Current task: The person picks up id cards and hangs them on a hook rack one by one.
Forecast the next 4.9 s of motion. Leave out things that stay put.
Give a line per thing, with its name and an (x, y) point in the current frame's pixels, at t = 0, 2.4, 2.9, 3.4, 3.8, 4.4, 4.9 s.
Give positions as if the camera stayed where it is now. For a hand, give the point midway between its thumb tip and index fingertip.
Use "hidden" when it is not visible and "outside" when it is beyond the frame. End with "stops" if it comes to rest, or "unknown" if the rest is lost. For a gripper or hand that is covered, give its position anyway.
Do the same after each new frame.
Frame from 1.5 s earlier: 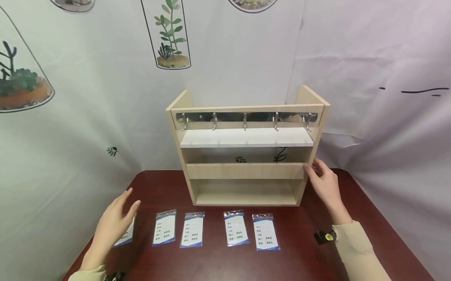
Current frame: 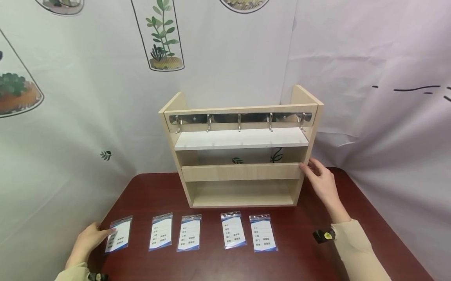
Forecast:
white and blue ID card: (119, 234) (121, 232) (124, 222) (142, 206) (159, 198) (182, 193) (210, 182)
left hand: (97, 233) (107, 228) (109, 217) (128, 204) (145, 198) (171, 191) (198, 180)

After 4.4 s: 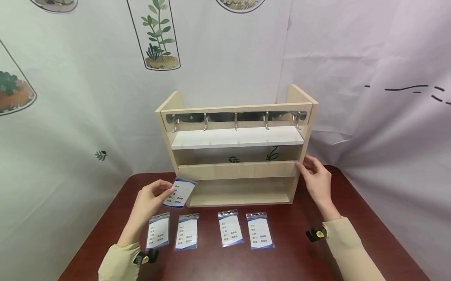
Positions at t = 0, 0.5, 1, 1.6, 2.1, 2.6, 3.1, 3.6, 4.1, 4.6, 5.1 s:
white and blue ID card: (180, 192) (207, 180) (221, 171) (247, 168) (271, 163) (292, 156) (297, 150) stops
left hand: (168, 190) (195, 180) (207, 171) (234, 168) (258, 163) (279, 154) (285, 146) (285, 146) (285, 147) (286, 145) (285, 143)

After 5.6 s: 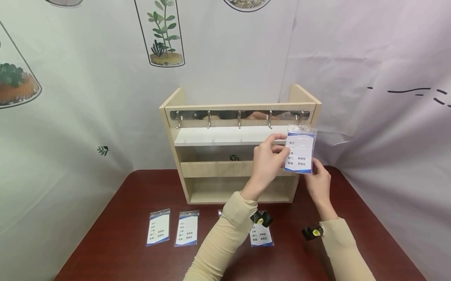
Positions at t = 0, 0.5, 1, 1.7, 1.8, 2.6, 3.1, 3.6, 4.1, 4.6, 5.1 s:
left hand: (287, 143) (286, 142) (286, 143) (285, 142) (285, 142) (285, 147) (283, 158) (275, 172) (251, 175) (220, 169) (190, 173)

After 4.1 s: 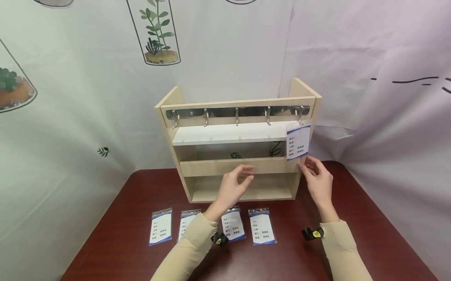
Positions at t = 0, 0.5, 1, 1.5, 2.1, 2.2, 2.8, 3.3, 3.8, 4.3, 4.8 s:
left hand: (251, 174) (219, 168) (189, 173) (165, 174) (154, 190) (153, 192) (150, 203) (150, 208) (151, 209) (150, 211) (151, 214)

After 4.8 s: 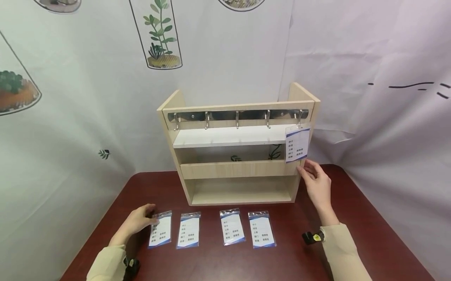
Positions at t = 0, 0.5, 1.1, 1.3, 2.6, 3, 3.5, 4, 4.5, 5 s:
white and blue ID card: (161, 229) (161, 229) (160, 229) (161, 229) (164, 225) (166, 220) (175, 215) (185, 213) (190, 209) (194, 208)
left hand: (151, 217) (152, 219) (153, 221) (153, 222) (151, 217) (157, 208) (168, 203) (178, 201) (183, 198) (187, 196)

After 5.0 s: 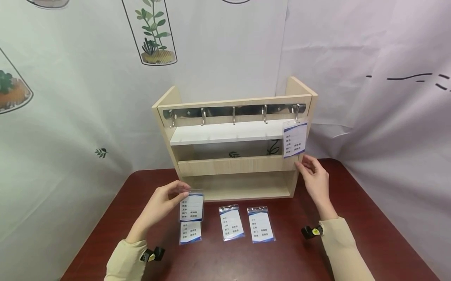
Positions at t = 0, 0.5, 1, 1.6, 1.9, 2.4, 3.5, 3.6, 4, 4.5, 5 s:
white and blue ID card: (192, 206) (203, 200) (213, 195) (224, 183) (229, 177) (235, 171) (241, 164) (242, 162) (251, 157) (257, 155) (263, 147)
left hand: (185, 194) (194, 189) (204, 183) (214, 170) (218, 164) (225, 156) (231, 150) (232, 148) (242, 141) (252, 137) (256, 128)

